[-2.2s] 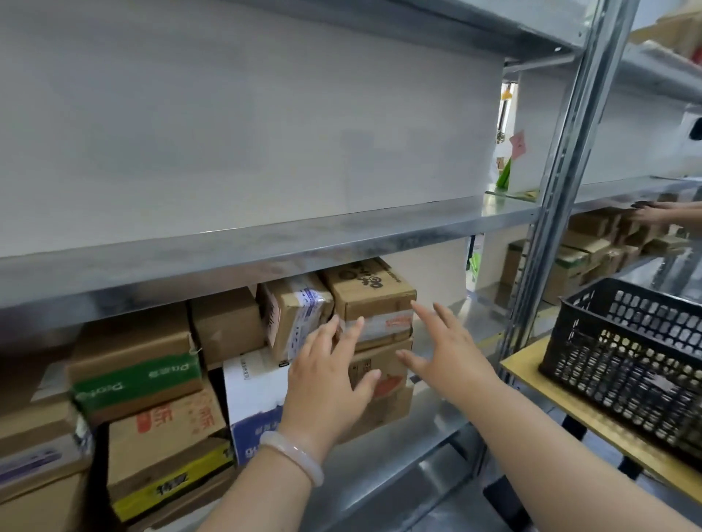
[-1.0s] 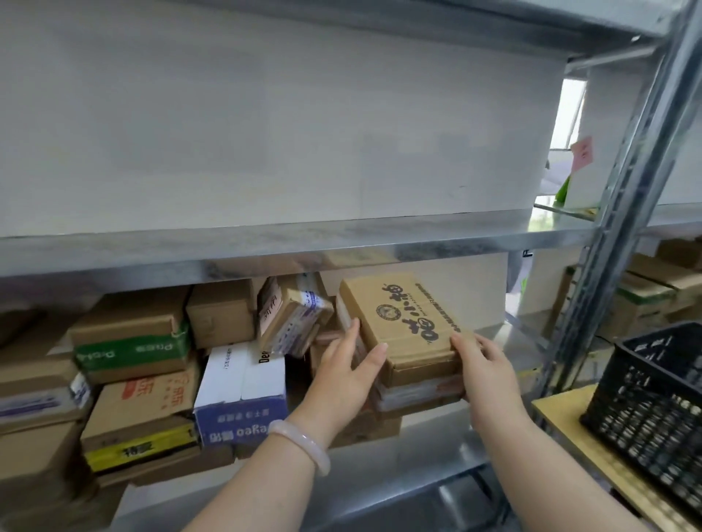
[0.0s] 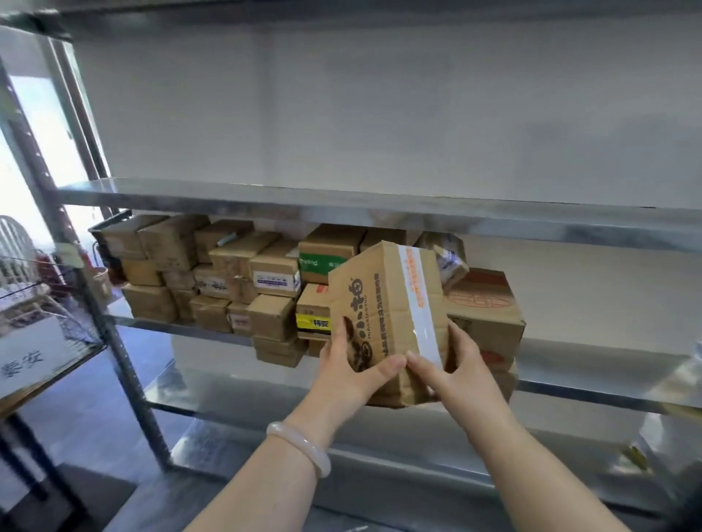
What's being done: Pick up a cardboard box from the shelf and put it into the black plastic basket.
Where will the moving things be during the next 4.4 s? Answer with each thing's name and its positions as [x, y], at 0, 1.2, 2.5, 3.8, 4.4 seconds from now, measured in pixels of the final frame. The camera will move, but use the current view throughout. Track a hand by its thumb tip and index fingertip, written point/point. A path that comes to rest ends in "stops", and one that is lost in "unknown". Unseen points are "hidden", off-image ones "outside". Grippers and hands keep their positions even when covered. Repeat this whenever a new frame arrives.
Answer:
cardboard box with black lettering and green note: [389, 324] outside outside outside outside
left hand: [407, 355]/[348, 305] outside outside outside [8, 288]/outside
right hand: [403, 354]/[442, 316] outside outside outside [1, 305]/[26, 259]

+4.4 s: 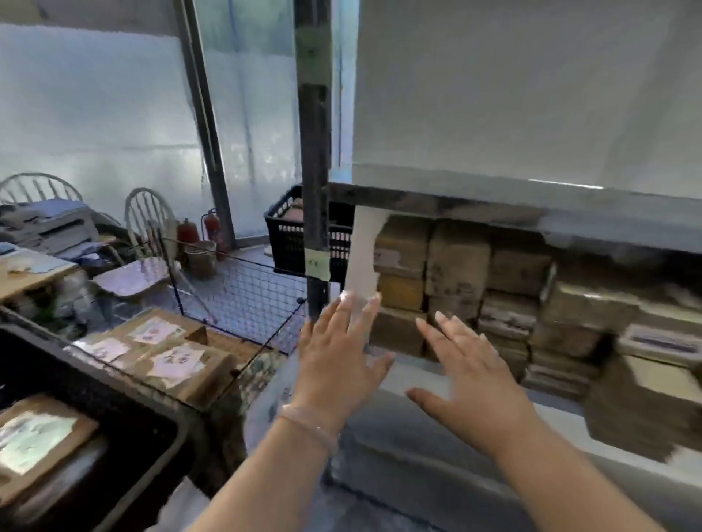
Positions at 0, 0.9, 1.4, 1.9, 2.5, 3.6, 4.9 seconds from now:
small cardboard box with blue-white tape and pink note: hidden outside outside outside outside [452, 504] [17, 396]
left hand: [393, 348]/[373, 287] outside outside outside outside outside/[410, 502] [8, 416]/outside
right hand: [406, 382]/[424, 308] outside outside outside outside [536, 515]/[473, 417] [123, 325]/[112, 297]

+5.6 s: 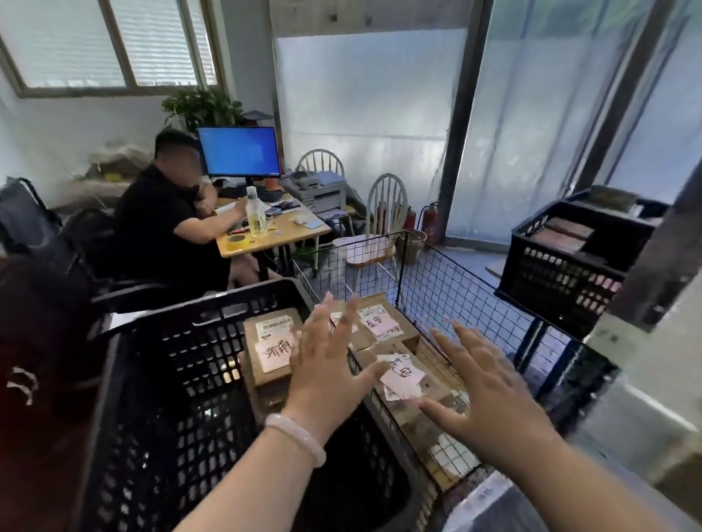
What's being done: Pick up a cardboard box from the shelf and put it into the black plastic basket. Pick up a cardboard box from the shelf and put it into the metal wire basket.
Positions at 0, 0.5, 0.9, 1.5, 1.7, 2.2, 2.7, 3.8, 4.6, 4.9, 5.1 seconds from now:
left hand: [389, 357]/[351, 291] outside unknown
right hand: [419, 397]/[445, 323] outside unknown

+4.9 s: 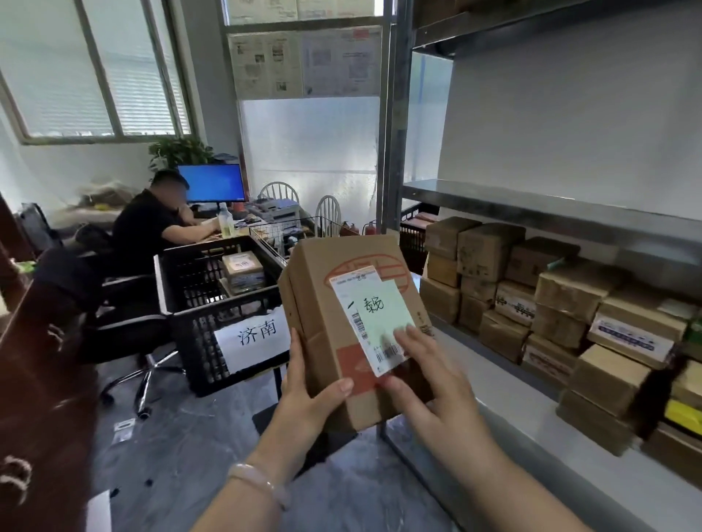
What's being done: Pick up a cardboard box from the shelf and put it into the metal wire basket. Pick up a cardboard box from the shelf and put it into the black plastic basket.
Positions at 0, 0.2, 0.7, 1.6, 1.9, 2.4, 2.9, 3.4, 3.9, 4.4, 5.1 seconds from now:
cardboard box with red print and green note: [358, 329] [344, 317] [348, 248] [329, 217] [333, 244] [335, 268] [339, 279] stops
left hand: [362, 387]/[301, 320] [330, 359]/[287, 313] [350, 268]/[326, 234] [332, 225]/[311, 209] [335, 243]/[314, 238] [338, 265]/[322, 263] [338, 276]/[331, 264] [359, 240]/[358, 221] [431, 264]/[437, 236] [663, 412]/outside outside
right hand: [385, 375]/[395, 326] [376, 343]/[399, 294] [375, 259]/[379, 234] [337, 221]/[340, 204] [339, 242]/[341, 228] [340, 264]/[341, 252] [342, 272]/[338, 258] [357, 246]/[365, 225] [426, 270]/[445, 235] [644, 407]/outside outside

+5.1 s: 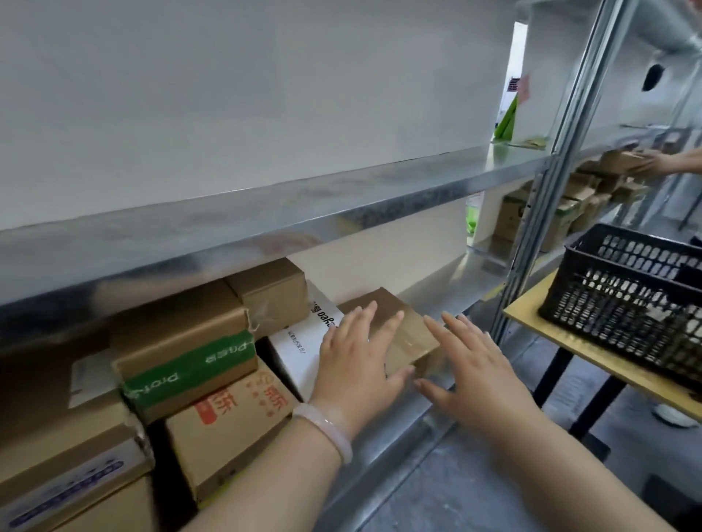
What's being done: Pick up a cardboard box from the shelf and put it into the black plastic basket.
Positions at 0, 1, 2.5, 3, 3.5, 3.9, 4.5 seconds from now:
cardboard box with yellow tape and pink note: [395, 329] [397, 323] [613, 450] hidden hidden hidden hidden
left hand: [410, 360]/[399, 303] [421, 322]/[394, 301] [610, 506]/[439, 441] unknown
right hand: [410, 376]/[427, 309] [417, 328]/[414, 301] [606, 491]/[572, 348] unknown

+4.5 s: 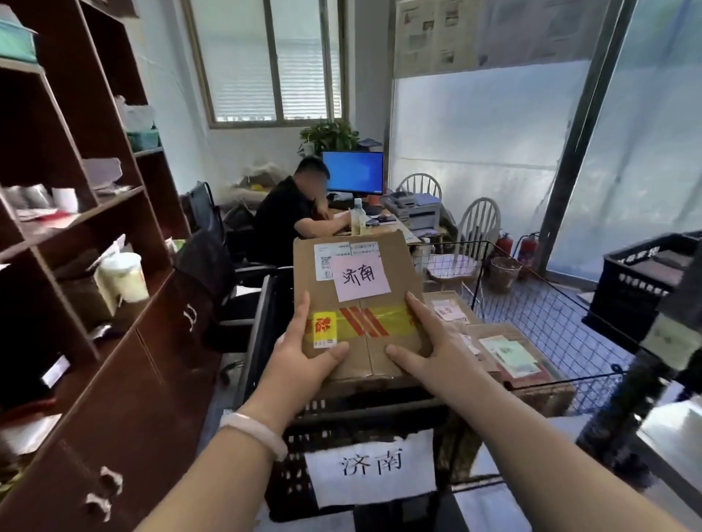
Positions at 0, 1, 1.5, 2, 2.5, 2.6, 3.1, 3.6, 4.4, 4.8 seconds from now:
cardboard box with yellow tape and pink note: [362, 313] [366, 389] [372, 398] [365, 368] hidden hidden hidden hidden hidden hidden
left hand: [347, 340]/[305, 286] [353, 424]/[339, 379] [359, 411]/[358, 374] [519, 395]/[529, 337] outside unknown
right hand: [385, 344]/[408, 288] [386, 416]/[386, 382] [385, 346]/[391, 297] [529, 424]/[578, 363] unknown

